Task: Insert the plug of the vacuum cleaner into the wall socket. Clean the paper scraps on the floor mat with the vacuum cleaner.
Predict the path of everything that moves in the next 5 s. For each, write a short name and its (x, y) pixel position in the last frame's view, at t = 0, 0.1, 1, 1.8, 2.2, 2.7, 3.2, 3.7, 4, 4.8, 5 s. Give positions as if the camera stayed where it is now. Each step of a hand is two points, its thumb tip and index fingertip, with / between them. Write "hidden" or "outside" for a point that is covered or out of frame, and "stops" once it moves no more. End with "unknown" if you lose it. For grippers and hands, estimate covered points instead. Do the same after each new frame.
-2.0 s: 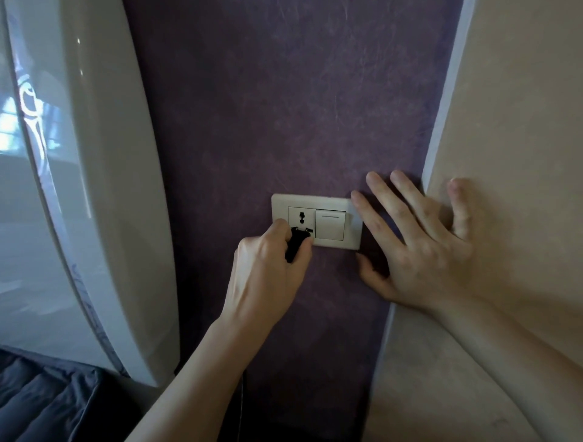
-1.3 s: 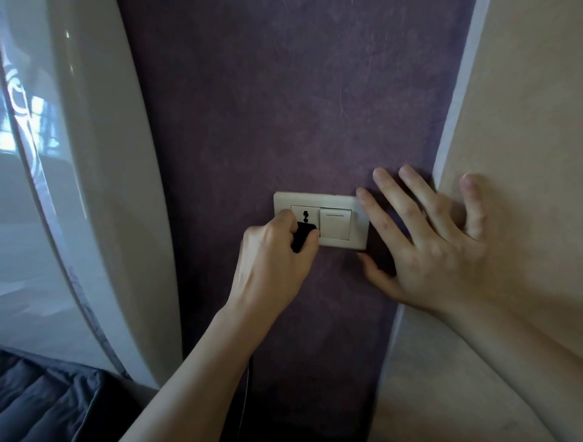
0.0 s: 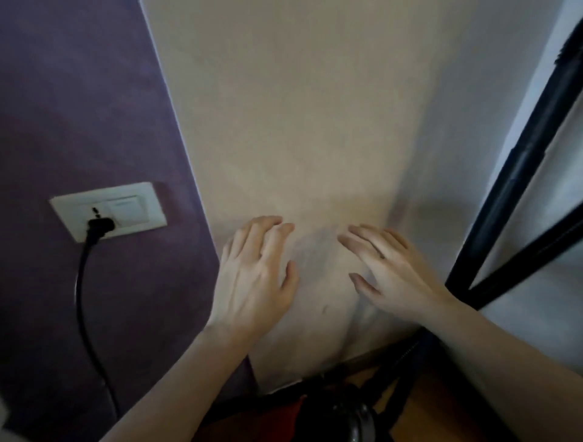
black vacuum cleaner wand with hose and floor nozzle: (487, 228) (487, 228) (487, 228) (487, 228) (496, 209) (514, 222) outside hidden hidden hidden hidden
left hand: (287, 267)/(286, 234) (308, 242)/(308, 205) unknown
right hand: (353, 275)/(345, 241) (367, 267)/(356, 231) unknown

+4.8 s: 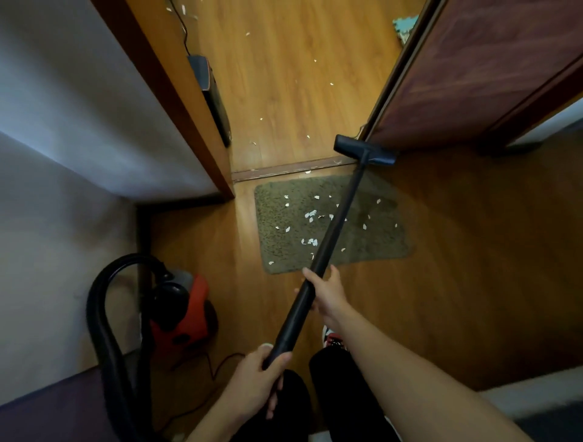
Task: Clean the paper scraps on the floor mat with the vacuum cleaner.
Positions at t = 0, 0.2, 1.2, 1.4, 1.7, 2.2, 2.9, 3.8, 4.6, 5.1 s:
black vacuum cleaner wand with hose and floor nozzle: (321, 262) (321, 269) (265, 276) (260, 279) (273, 280) (278, 283) (280, 288) (278, 288) (268, 285) (266, 282)
left hand: (292, 353)/(285, 368) (289, 362)/(284, 369) (260, 349)/(261, 355) (254, 356)/(255, 359) (254, 371)/(251, 374) (209, 368)/(197, 357) (210, 373)/(194, 351) (210, 370)/(197, 346) (266, 352)/(256, 334) (266, 340)/(262, 332)
right hand: (301, 270)/(322, 264) (296, 296)/(309, 282) (251, 317)/(258, 303) (244, 321)/(250, 308) (253, 316)/(262, 300) (255, 321)/(260, 305) (253, 323)/(264, 304) (254, 324)/(262, 306) (252, 320)/(265, 299) (255, 311)/(272, 288)

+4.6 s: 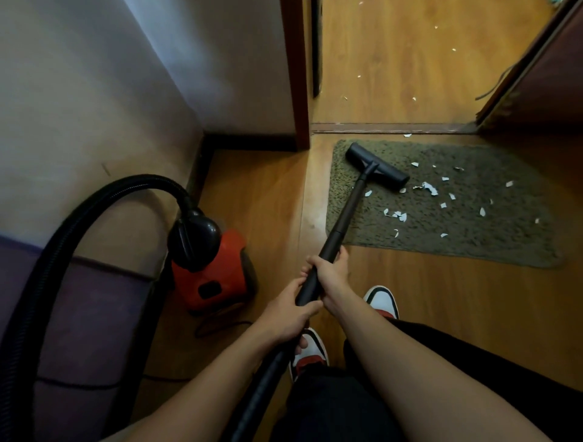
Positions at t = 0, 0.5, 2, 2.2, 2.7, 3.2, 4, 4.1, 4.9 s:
black vacuum cleaner wand with hose and floor nozzle: (330, 249) (331, 242) (314, 271) (321, 258) (348, 220) (382, 204) (347, 263) (335, 275) (321, 310)
left hand: (323, 302)/(310, 275) (323, 291)/(318, 280) (293, 325)/(288, 319) (303, 309)/(300, 307) (337, 259)/(332, 257) (370, 232)/(363, 232) (339, 319)/(333, 322) (328, 333)/(322, 337) (305, 387)/(301, 384)
right hand: (306, 262)/(331, 243) (312, 256)/(341, 236) (290, 287)/(301, 282) (300, 274)/(308, 270) (326, 232)/(331, 232) (356, 210)/(361, 214) (321, 278)/(327, 277) (311, 289)/(318, 287) (290, 326)/(298, 322)

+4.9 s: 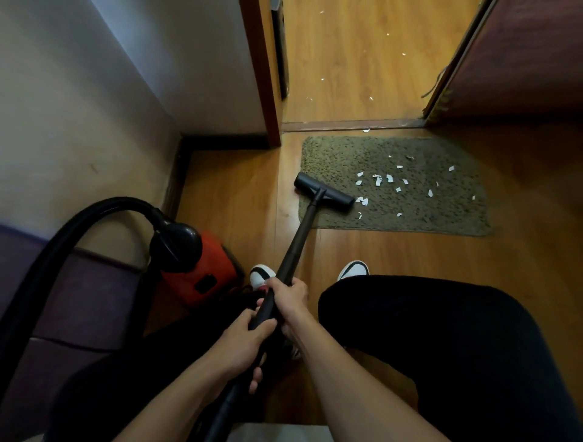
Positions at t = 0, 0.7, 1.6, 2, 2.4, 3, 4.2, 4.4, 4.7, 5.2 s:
black vacuum cleaner wand with hose and floor nozzle: (288, 267) (314, 263) (344, 210) (327, 229) (309, 250) (264, 281) (321, 241) (337, 230) (351, 226) (313, 257)
left hand: (276, 318)/(273, 319) (298, 311)/(297, 312) (342, 242)/(337, 248) (320, 266)/(314, 269) (294, 294)/(293, 292) (237, 340)/(237, 341) (310, 279)/(303, 276) (328, 264)/(322, 258) (342, 261)/(337, 263) (295, 299)/(292, 295)
right hand: (265, 285)/(272, 283) (293, 280)/(298, 281) (328, 225)/(333, 227) (309, 245)/(314, 246) (284, 263)/(289, 267) (238, 303)/(245, 300) (301, 253)/(308, 257) (318, 242)/(323, 244) (331, 239)/(338, 242) (289, 267)/(298, 271)

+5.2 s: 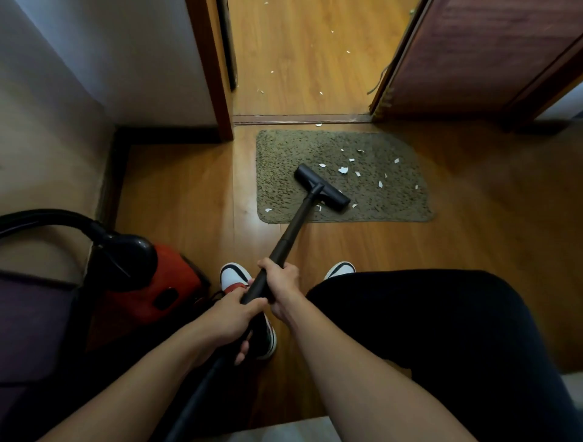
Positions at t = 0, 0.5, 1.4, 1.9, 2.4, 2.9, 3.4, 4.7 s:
black vacuum cleaner wand with hose and floor nozzle: (281, 252) (264, 263) (313, 221) (312, 226) (291, 252) (299, 234) (320, 200) (294, 250)
left hand: (266, 297)/(262, 293) (245, 317)/(244, 312) (310, 258)/(303, 257) (309, 255)/(305, 258) (286, 295)/(281, 290) (294, 270)/(287, 262) (318, 228)/(316, 231) (282, 298)/(279, 305)
right hand: (255, 264)/(265, 268) (241, 277)/(249, 279) (296, 236)/(302, 235) (296, 237)/(302, 238) (264, 266)/(276, 263) (278, 249)/(287, 245) (302, 214)/(308, 212) (265, 260)/(270, 262)

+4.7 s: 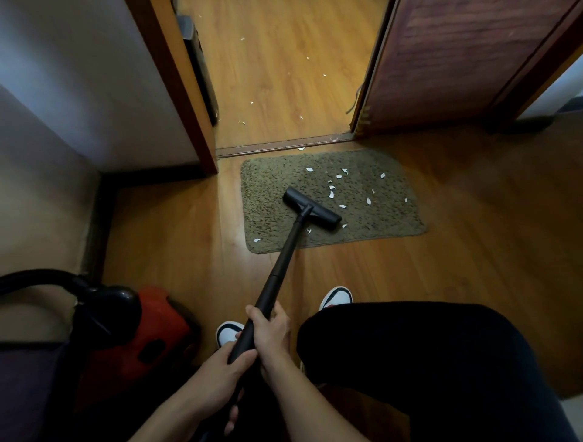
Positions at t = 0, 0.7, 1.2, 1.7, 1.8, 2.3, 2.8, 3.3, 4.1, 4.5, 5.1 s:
black vacuum cleaner wand with hose and floor nozzle: (271, 292) (320, 249) (337, 227) (304, 255) (295, 265) (283, 295) (318, 260) (350, 232) (324, 263) (280, 264) (291, 215)
left hand: (257, 350)/(255, 357) (313, 289)/(308, 289) (333, 260)/(332, 263) (297, 300)/(293, 302) (286, 313)/(280, 315) (270, 352)/(266, 347) (307, 307)/(295, 299) (342, 266)/(336, 265) (316, 307)/(308, 308) (274, 311)/(269, 313) (291, 244)/(291, 251)
right hand: (241, 306)/(249, 305) (296, 262)/(300, 265) (317, 238)/(319, 242) (281, 272)/(285, 272) (270, 282)/(276, 281) (259, 312)/(264, 312) (295, 277)/(299, 278) (327, 242)/(328, 244) (303, 277)/(306, 279) (259, 281)/(265, 282) (277, 228)/(280, 231)

